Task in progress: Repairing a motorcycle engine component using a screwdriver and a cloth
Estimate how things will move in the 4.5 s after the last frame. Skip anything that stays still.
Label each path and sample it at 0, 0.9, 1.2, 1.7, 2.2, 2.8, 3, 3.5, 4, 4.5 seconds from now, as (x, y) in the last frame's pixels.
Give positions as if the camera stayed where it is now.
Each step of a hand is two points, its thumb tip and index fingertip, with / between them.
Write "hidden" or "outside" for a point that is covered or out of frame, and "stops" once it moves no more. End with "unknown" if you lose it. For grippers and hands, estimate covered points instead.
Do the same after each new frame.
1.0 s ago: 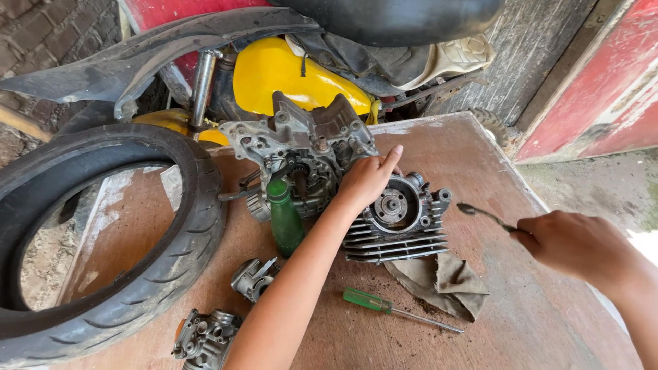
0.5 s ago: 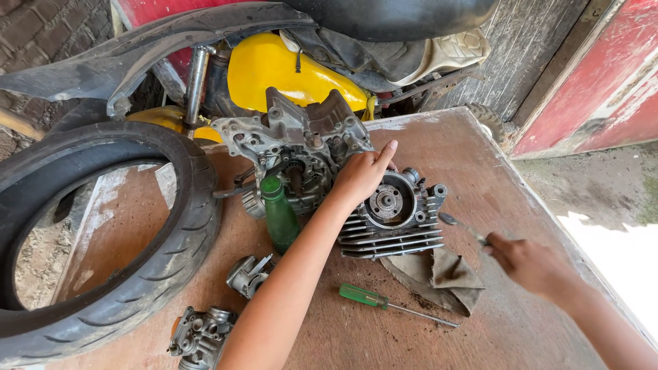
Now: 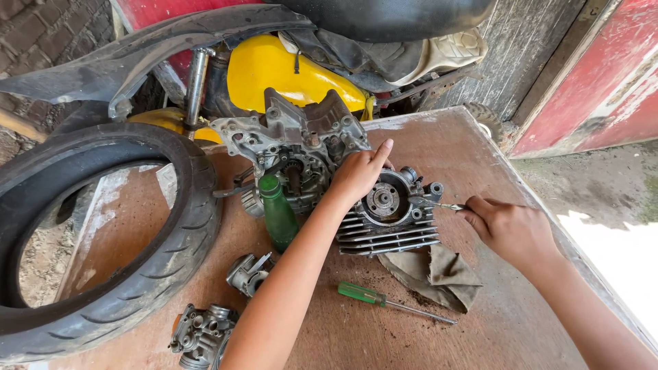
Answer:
small cleaning brush: (450, 207) (446, 225) (454, 221) (456, 206) (455, 199) (454, 202) (447, 205) (447, 215) (459, 221) (469, 229)
right hand: (465, 212)/(477, 205) (460, 232)/(473, 224) (468, 226)/(479, 227) (471, 212)/(482, 209) (464, 211)/(468, 204) (464, 213)/(473, 214) (452, 220)/(459, 217) (447, 232)/(451, 228) (466, 237)/(470, 230) (474, 237)/(484, 229)

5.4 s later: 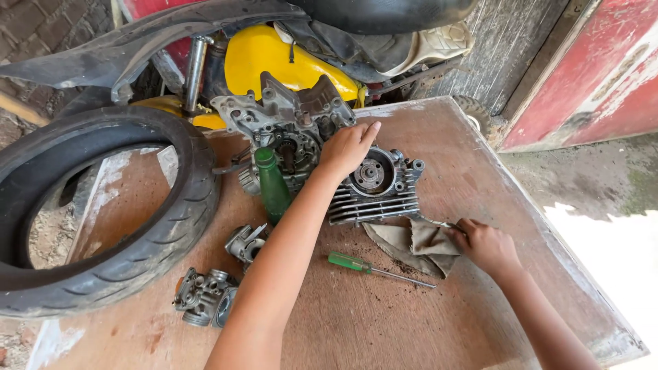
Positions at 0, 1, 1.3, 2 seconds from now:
small cleaning brush: (445, 224) (462, 229) hidden hidden
dirty beige cloth: (416, 246) (425, 250) (446, 215) (451, 189)
left hand: (377, 125)/(368, 147) (368, 164)/(371, 156) (361, 129)/(392, 134) (428, 196)/(428, 191)
right hand: (452, 233)/(462, 233) (442, 235)/(440, 229) (468, 179)/(461, 175) (477, 138)/(472, 136)

